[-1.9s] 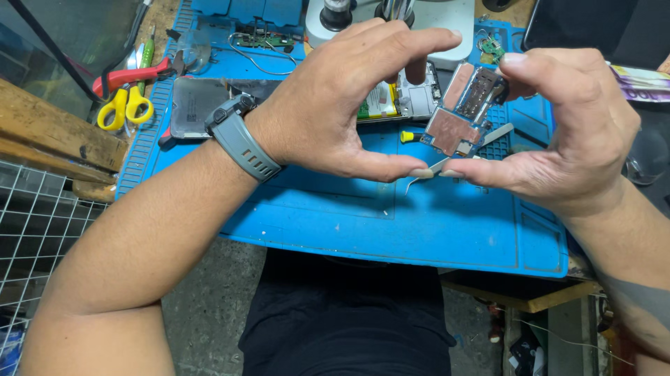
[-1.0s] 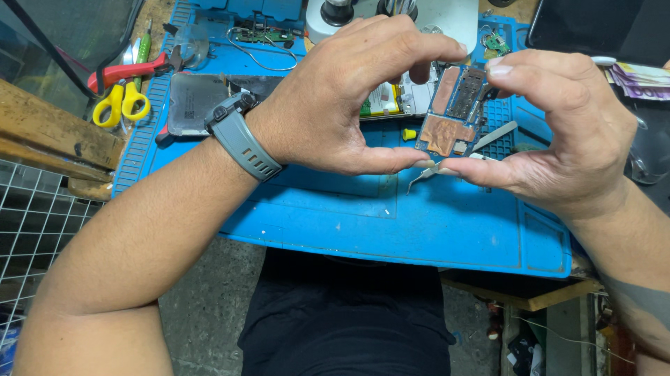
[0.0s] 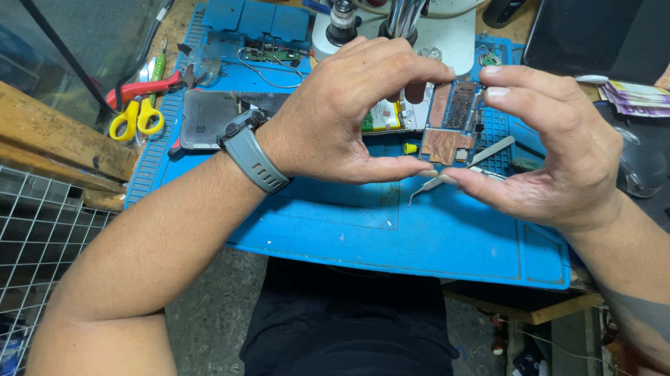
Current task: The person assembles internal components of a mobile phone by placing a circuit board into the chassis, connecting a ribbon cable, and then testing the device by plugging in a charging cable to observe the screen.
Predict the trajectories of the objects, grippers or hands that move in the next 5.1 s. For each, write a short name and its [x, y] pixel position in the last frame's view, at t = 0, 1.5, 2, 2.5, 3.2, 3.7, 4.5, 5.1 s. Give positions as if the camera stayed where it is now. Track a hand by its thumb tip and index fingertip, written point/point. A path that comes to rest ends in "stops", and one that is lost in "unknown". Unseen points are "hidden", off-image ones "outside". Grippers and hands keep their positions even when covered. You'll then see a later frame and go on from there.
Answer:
blue circuit board with copper shielding: [453, 123] [460, 145] [478, 156] [514, 167] [535, 175] [544, 177] [552, 177] [557, 180]
left hand: [424, 167]/[444, 80] [421, 203]/[441, 94] [430, 215]/[457, 99] [461, 213]/[496, 120] [493, 220]/[525, 139] [497, 217]/[536, 143] [508, 219]/[546, 148] [513, 223]/[539, 156]
right hand: [445, 174]/[496, 98] [450, 200]/[492, 139] [469, 209]/[587, 127] [497, 216]/[611, 143] [514, 216]/[631, 154] [522, 218]/[651, 146] [533, 219]/[659, 143] [533, 217]/[656, 131]

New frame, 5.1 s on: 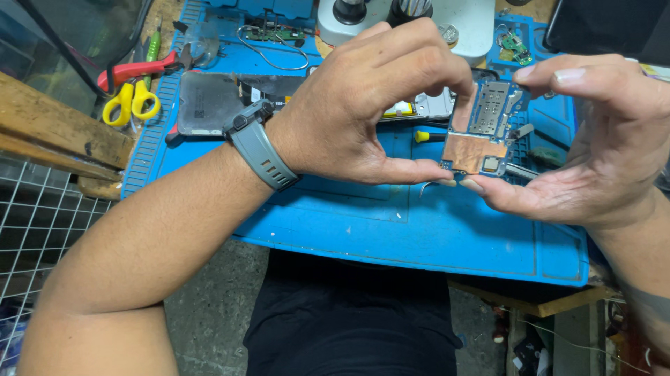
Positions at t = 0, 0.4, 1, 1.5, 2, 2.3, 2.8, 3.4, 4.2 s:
blue circuit board with copper shielding: [483, 129] [479, 125] [450, 120] [443, 115] [428, 106] [427, 100] [400, 104] [409, 125] [448, 55]
left hand: [440, 172]/[451, 98] [440, 174]/[457, 87] [408, 168]/[422, 65] [403, 165]/[413, 61] [388, 160]/[393, 44] [391, 163]/[392, 40] [381, 172]/[382, 23] [407, 196]/[417, 18] [366, 167]/outside
right hand: [475, 175]/[570, 76] [469, 175]/[565, 72] [443, 176]/[535, 63] [439, 169]/[527, 54] [429, 171]/[510, 39] [428, 165]/[507, 23] [407, 163]/[429, 22] [408, 192]/[423, 55] [418, 155]/outside

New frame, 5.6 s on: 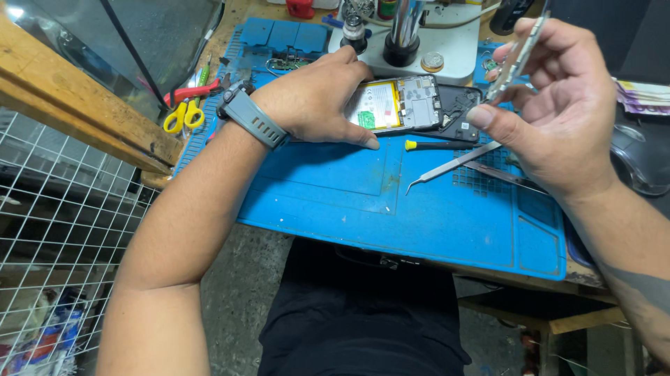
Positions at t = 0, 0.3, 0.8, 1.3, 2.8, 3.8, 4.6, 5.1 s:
blue circuit board with copper shielding: [517, 57] [500, 61] [428, 200] [448, 143] [416, 207] [418, 207] [451, 169] [419, 197]
phone chassis with yellow-edged battery: [372, 106] [374, 102] [359, 97] [337, 184] [346, 201] [353, 203] [361, 200] [353, 191]
left hand: [371, 148]/[367, 77] [370, 144]/[365, 73] [358, 138]/[358, 62] [329, 223]/[342, 150] [359, 242]/[354, 165] [372, 245]/[369, 166] [378, 245]/[372, 162] [359, 251]/[312, 183]
right hand: [479, 118]/[524, 37] [479, 126]/[506, 43] [450, 245]/[419, 168] [458, 185]/[454, 109] [432, 253]/[424, 177] [439, 254]/[425, 176] [461, 202]/[459, 135] [436, 235]/[423, 165]

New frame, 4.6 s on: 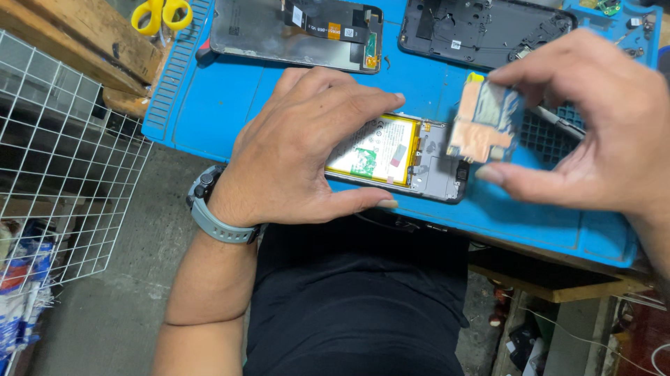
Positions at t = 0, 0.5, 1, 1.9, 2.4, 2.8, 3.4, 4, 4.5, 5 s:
blue circuit board with copper shielding: [484, 122] [438, 152] [429, 133] [433, 156] [497, 177] [488, 137] [495, 143] [457, 157] [461, 157] [467, 159]
phone chassis with yellow-edged battery: [375, 149] [368, 136] [370, 114] [369, 141] [325, 112] [325, 112] [325, 112] [383, 136] [396, 137] [405, 141]
left hand: [386, 205]/[396, 102] [366, 211]/[318, 121] [410, 184]/[396, 108] [412, 206]/[402, 133] [440, 170]/[451, 145] [470, 182]/[448, 157] [464, 190]/[444, 97] [394, 186]/[398, 91] [406, 187]/[412, 94] [415, 187]/[424, 100]
right hand: [487, 163]/[505, 79] [450, 198]/[450, 113] [443, 183]/[443, 94] [446, 203]/[446, 115] [518, 233]/[461, 130] [481, 186]/[541, 141] [480, 186]/[533, 133] [458, 206]/[486, 133] [465, 207]/[487, 135] [472, 205]/[493, 140]

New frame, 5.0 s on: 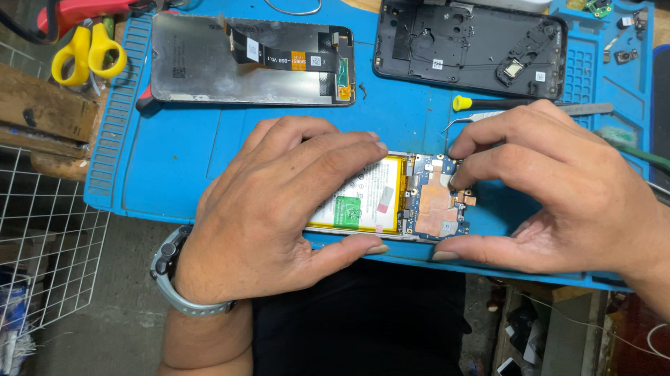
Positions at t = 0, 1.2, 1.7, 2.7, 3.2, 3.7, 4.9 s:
blue circuit board with copper shielding: [438, 200] [449, 200] [459, 196] [449, 190] [447, 188] [446, 187] [458, 191]
phone chassis with yellow-edged battery: [360, 195] [381, 195] [381, 189] [376, 192] [379, 193] [398, 206] [404, 187]
left hand: [378, 244]/[377, 146] [395, 248]/[393, 144] [397, 246]/[397, 141] [394, 242]/[393, 146] [400, 236]/[391, 147] [418, 232]/[420, 153] [424, 237]/[457, 190]
right hand: [448, 251]/[465, 178] [455, 260]/[468, 186] [457, 258]/[476, 185] [458, 242]/[477, 177] [454, 238]/[466, 167] [457, 235]/[460, 168] [503, 253]/[505, 181]

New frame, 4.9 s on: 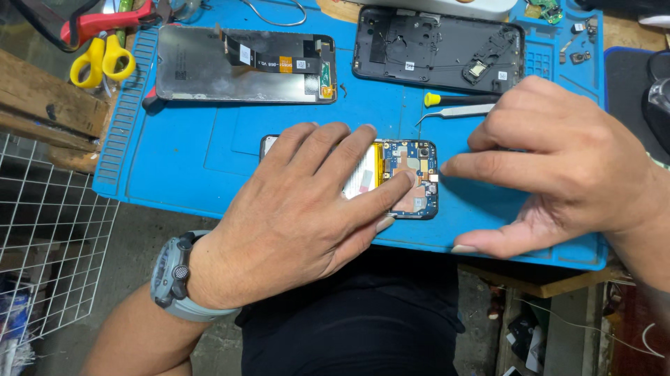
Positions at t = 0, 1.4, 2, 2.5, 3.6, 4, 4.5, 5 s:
blue circuit board with copper shielding: [409, 179] [414, 173] [411, 176] [407, 174] [410, 167] [417, 167] [422, 162] [425, 159]
phone chassis with yellow-edged battery: [359, 175] [365, 189] [358, 185] [352, 183] [345, 178] [348, 178] [349, 180] [356, 168]
left hand: [382, 224]/[407, 176] [378, 220]/[381, 149] [373, 229]/[386, 158] [366, 223]/[385, 159] [355, 226]/[372, 123] [360, 219]/[365, 122] [359, 215]/[370, 125] [367, 209]/[375, 120]
right hand: [461, 239]/[458, 170] [466, 232]/[446, 165] [449, 245]/[422, 162] [446, 249]/[423, 164] [439, 261]/[410, 175] [446, 255]/[415, 173] [437, 258]/[412, 170] [438, 252]/[414, 162]

